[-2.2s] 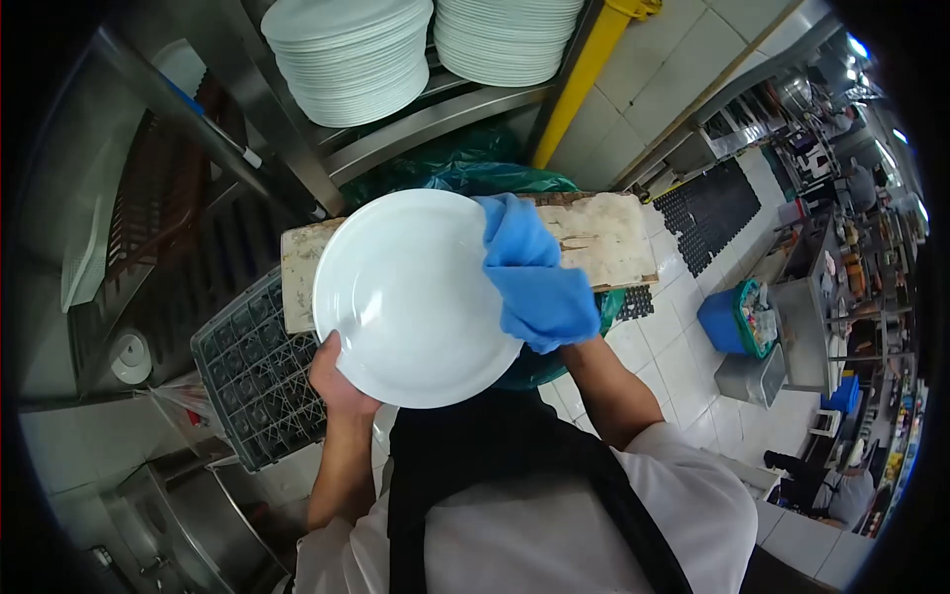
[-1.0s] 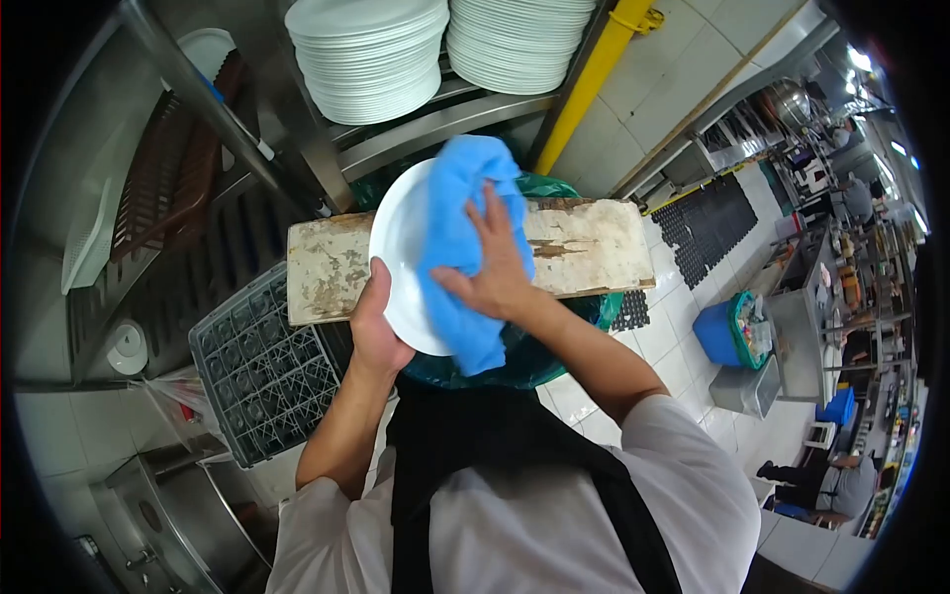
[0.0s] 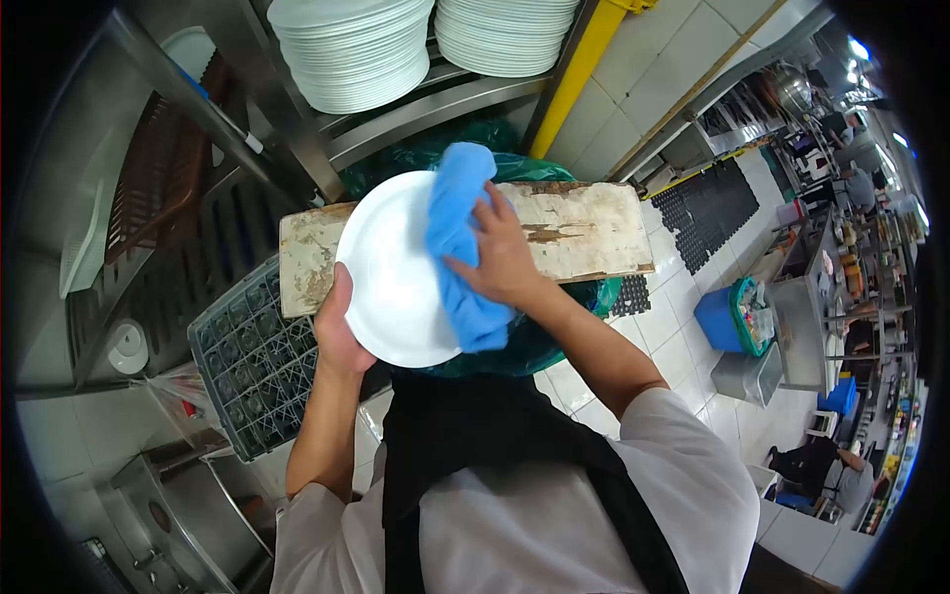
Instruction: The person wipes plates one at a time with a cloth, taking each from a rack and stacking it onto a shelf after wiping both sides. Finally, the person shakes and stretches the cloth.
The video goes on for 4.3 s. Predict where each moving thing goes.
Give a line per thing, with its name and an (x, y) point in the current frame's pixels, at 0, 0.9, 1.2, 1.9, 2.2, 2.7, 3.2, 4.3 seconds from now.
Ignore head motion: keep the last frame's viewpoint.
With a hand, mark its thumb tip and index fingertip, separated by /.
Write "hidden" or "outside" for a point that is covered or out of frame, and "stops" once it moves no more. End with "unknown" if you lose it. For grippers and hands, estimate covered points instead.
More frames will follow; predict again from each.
blue cloth: (465, 245) (546, 280) (484, 302) (449, 295) (522, 333) (470, 142) (404, 35) (398, 210)
white round plate: (413, 269) (411, 289) (470, 362) (452, 361) (412, 303) (385, 88) outside outside
white round plate: (186, 55) (186, 55) (186, 55) (186, 55) (186, 55) (186, 55) (177, 63) (142, 75)
left hand: (338, 261)/(380, 236) (301, 299)/(339, 261) (406, 294)/(369, 233) (383, 292)/(334, 244) (338, 281)/(351, 269) (136, 190)/(144, 167) (160, 63)/(156, 41) (104, 89)/(93, 97)
right hand: (453, 256)/(448, 211) (548, 260)/(519, 252) (432, 304)/(429, 285) (425, 335)/(411, 317) (477, 313)/(461, 296) (467, 100)/(454, 81) outside (453, 163)/(434, 148)

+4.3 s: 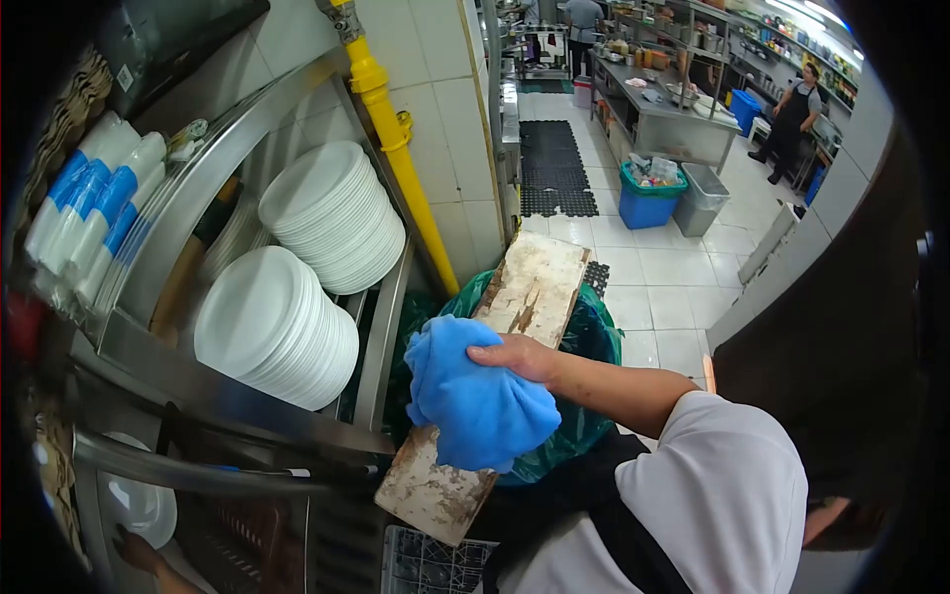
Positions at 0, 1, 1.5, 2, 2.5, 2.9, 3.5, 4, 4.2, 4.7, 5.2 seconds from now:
blue cloth: (472, 398) (522, 356) (517, 370) (484, 411) (520, 451) (520, 383) (540, 383) (576, 389) (592, 391) (383, 332) (396, 306)
white round plate: (137, 493) (456, 545) (539, 433) (536, 452) (513, 453) (531, 472) (580, 433) (548, 435) (503, 424) (300, 292) (245, 304)
left hand: (116, 522)/(110, 532) outside/(442, 581) (547, 479)/(528, 450) (524, 501)/(506, 462) (496, 512)/(486, 471) (514, 548)/(497, 508) (522, 476)/(469, 477) (488, 474)/(468, 465) (454, 477)/(446, 464) (457, 508)/(428, 496) (453, 513)/(423, 508)
right hand: (472, 342)/(440, 349) (530, 358)/(494, 341) (527, 396)/(505, 391) (528, 455)/(491, 450) (546, 499)/(504, 496) (517, 390)/(488, 393) (557, 407)/(533, 414) (563, 457)/(516, 441) (558, 403)/(523, 384) (339, 249)/(335, 274) (354, 251)/(358, 277)

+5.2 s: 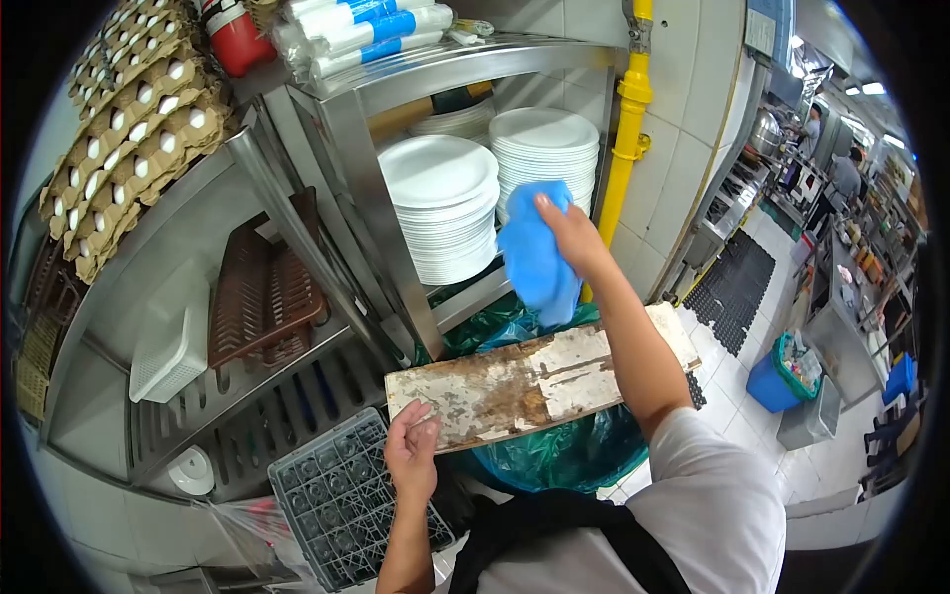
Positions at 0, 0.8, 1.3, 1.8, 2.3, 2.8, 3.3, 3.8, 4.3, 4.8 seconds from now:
blue cloth: (537, 255) (550, 381) (686, 406) (724, 384) (756, 390) (794, 408) (760, 366) (751, 340) (725, 350) (605, 364)
left hand: (430, 423)/(416, 401) (540, 383)/(509, 336) (640, 422)/(605, 374) (706, 402)/(706, 363) (746, 370)/(744, 351) (767, 372)/(765, 355) (784, 222)/(768, 197) (767, 245)/(749, 236) (728, 249)/(715, 216) (329, 95)/(324, 91)
right hand: (541, 195)/(529, 216) (588, 346)/(573, 340) (727, 346)/(713, 335) (726, 426)/(742, 384) (766, 394)/(758, 382) (814, 372)/(800, 363) (820, 306)/(816, 283) (771, 319)/(737, 288) (758, 256)/(740, 210) (684, 413)/(666, 400)

